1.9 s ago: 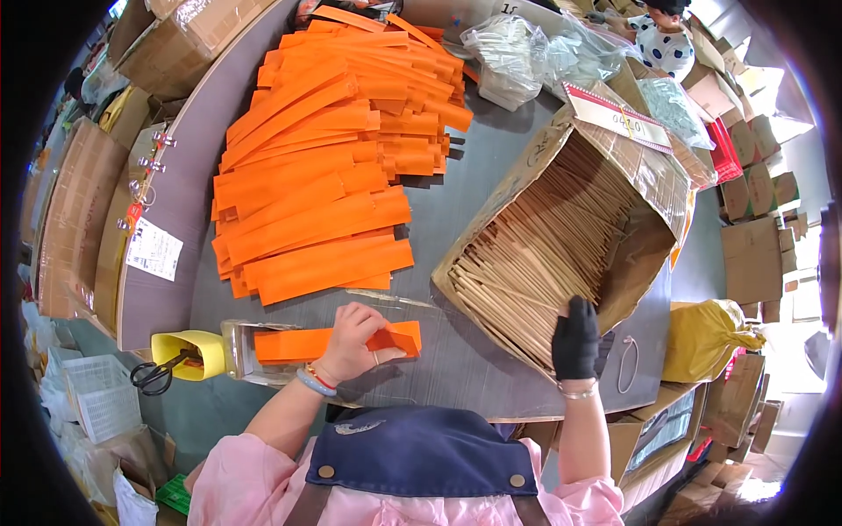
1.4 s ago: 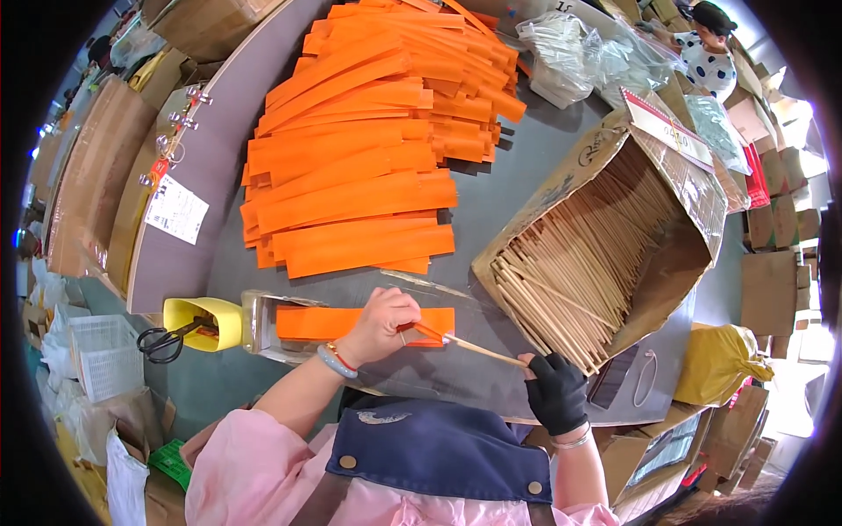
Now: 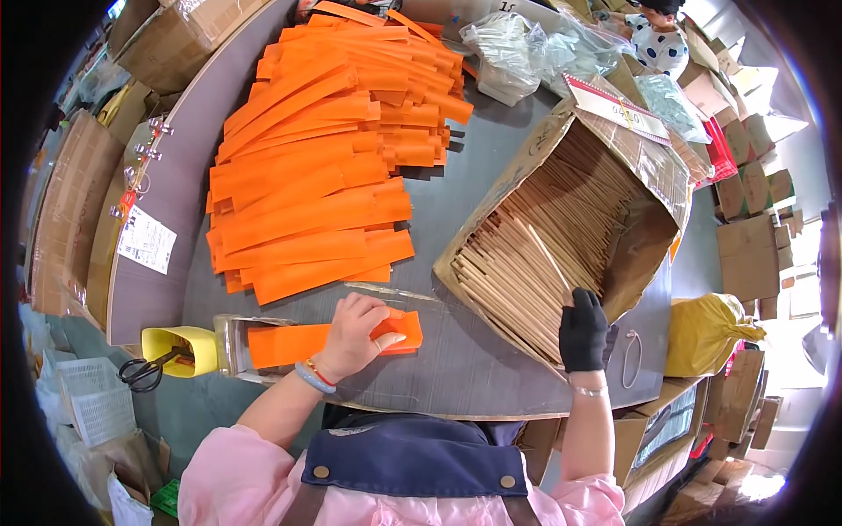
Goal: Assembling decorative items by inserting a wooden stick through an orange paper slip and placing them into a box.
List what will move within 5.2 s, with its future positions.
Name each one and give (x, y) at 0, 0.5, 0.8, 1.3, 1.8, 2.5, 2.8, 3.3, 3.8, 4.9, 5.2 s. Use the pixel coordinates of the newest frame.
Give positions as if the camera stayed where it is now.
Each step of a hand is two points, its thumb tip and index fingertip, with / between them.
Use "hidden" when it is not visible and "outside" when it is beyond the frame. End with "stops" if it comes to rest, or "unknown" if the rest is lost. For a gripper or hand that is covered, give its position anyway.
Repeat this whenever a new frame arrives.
orange paper sleeve: (335, 338) (340, 338) (361, 349) (290, 286) hidden hidden hidden hidden hidden hidden hidden
orange paper sleeve: hidden hidden hidden (332, 339) (340, 335) (340, 336) (365, 343) (295, 296) (295, 296) hidden hidden
orange paper sleeve: hidden hidden hidden hidden hidden hidden hidden (335, 337) (341, 337) (287, 284) (287, 284)
pair of wooden sticks: (555, 267) (468, 351) (450, 361) hidden hidden hidden hidden hidden hidden hidden hidden
left hand: (399, 339)/(393, 317) (396, 347)/(389, 340) (410, 360)/(410, 351) (396, 335)/(396, 309) (402, 349)/(388, 328) (393, 342)/(387, 334) (414, 360)/(414, 352) (392, 336)/(387, 314) (396, 339)/(380, 331) (400, 330)/(392, 309) (398, 343)/(389, 331)
right hand: (566, 301)/(565, 297) (508, 370)/(498, 353) (482, 372)/(470, 348) (541, 305)/(552, 286) (540, 303)/(547, 293) (503, 369)/(495, 347) (478, 365)/(475, 340) (541, 315)/(550, 293) (558, 308)/(561, 304) (503, 329)/(517, 299) (530, 317)/(537, 308)

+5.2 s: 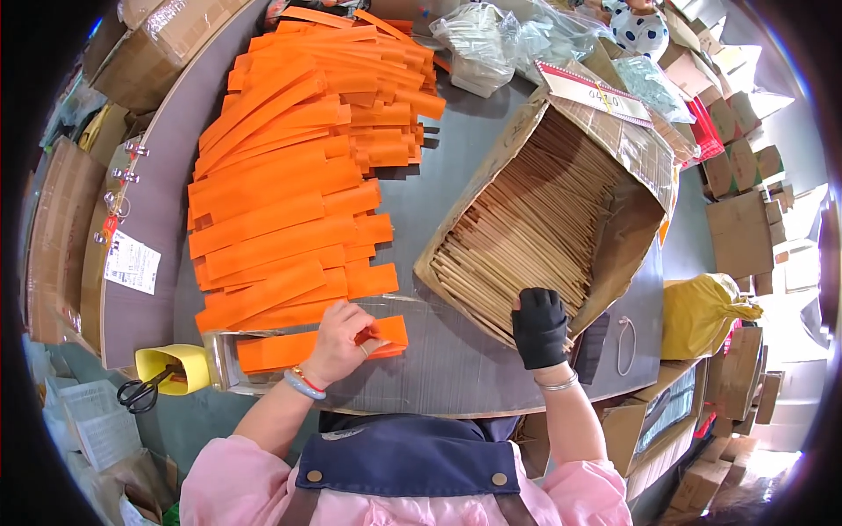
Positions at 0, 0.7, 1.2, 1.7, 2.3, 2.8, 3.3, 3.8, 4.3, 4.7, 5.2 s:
orange paper sleeve: (322, 346) (328, 344) (299, 286) (267, 293) (267, 293) hidden hidden hidden hidden hidden hidden
orange paper sleeve: hidden hidden (327, 345) (325, 346) (326, 343) (341, 322) (258, 296) (258, 296) (258, 296) hidden hidden
orange paper sleeve: hidden hidden hidden hidden hidden (316, 347) (321, 344) (324, 342) (354, 327) (260, 284) (260, 284)
left hand: (383, 346)/(373, 335) (384, 350)/(376, 343) (380, 325)/(378, 309) (386, 345)/(373, 332) (381, 343)/(376, 336) (391, 341)/(393, 329) (387, 339)/(374, 319) (382, 341)/(375, 332) (399, 351)/(404, 342) (390, 339)/(380, 320) (394, 342)/(380, 324)
right hand: (515, 310)/(521, 300) (470, 363)/(464, 351) (472, 332)/(484, 300) (515, 319)/(518, 312) (489, 367)/(473, 344) (438, 360)/(441, 320) (501, 321)/(506, 311) (486, 351)/(481, 338) (452, 356)/(461, 302) (521, 306)/(527, 300) (521, 305)/(525, 296)

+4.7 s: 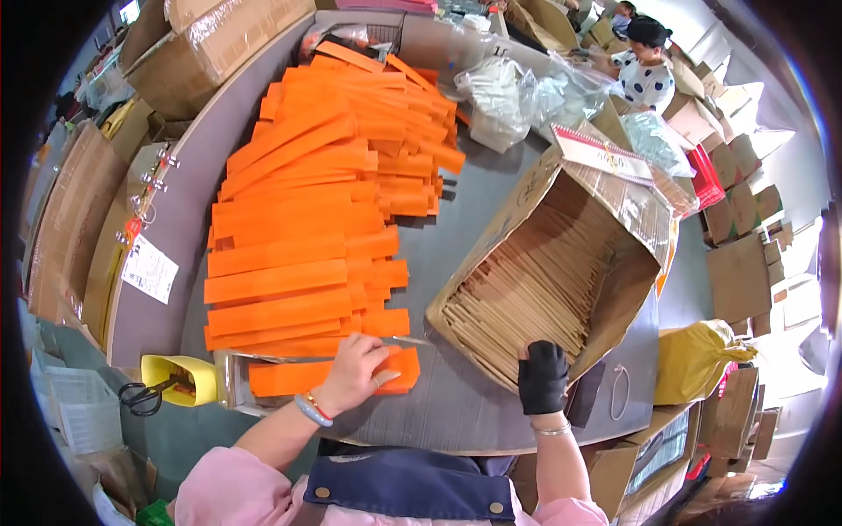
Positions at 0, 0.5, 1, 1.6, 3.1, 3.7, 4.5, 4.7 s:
orange paper sleeve: (333, 376) (332, 375) (329, 376) (337, 377) (306, 307) (306, 307) hidden hidden
orange paper sleeve: hidden hidden hidden hidden (331, 375) (341, 366) (286, 279) (286, 279)
pair of wooden sticks: hidden hidden (488, 325) (460, 386) hidden hidden hidden hidden
pair of wooden sticks: hidden hidden hidden hidden (502, 355) (460, 374) hidden hidden
left hand: (397, 377)/(389, 359) (400, 380)/(389, 362) (387, 380)/(379, 371) (394, 377)/(389, 368) (400, 379)/(392, 367) (407, 384)/(410, 378) (394, 378)/(381, 365) (397, 374)/(382, 363)
right hand: (521, 354)/(528, 349) (521, 353)/(526, 345) (517, 362)/(520, 350) (497, 395)/(492, 387) (525, 376)/(530, 366) (485, 383)/(491, 352) (510, 371)/(515, 365) (515, 370)/(518, 363)

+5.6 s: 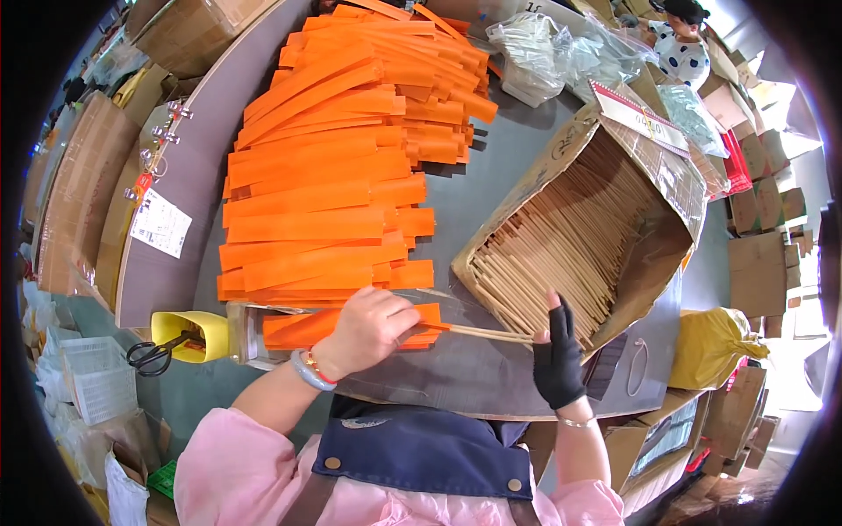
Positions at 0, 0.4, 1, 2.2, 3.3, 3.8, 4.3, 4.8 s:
orange paper sleeve: (358, 323) (313, 251) (313, 251) (313, 251) hidden hidden hidden hidden
orange paper sleeve: hidden (348, 326) (349, 327) (390, 342) (285, 200) stops
orange paper sleeve: hidden hidden hidden (343, 326) (350, 326) (352, 326) (367, 325) (301, 257)
pair of wooden sticks: hidden hidden hidden hidden (492, 328) (482, 341) (489, 339) hidden
left hand: (422, 337)/(422, 328) (414, 330)/(415, 308) (411, 334)/(403, 324) (439, 355)/(434, 344) (421, 329)/(412, 311) (414, 330)/(409, 321) (430, 347)/(435, 339) (416, 335)/(411, 310)
right hand: (520, 336)/(529, 304) (548, 312)/(559, 295) (537, 336)/(536, 329) (490, 360)/(492, 345) (527, 347)/(525, 334) (516, 360)/(512, 343) (498, 341)/(507, 308) (533, 330)/(539, 321)

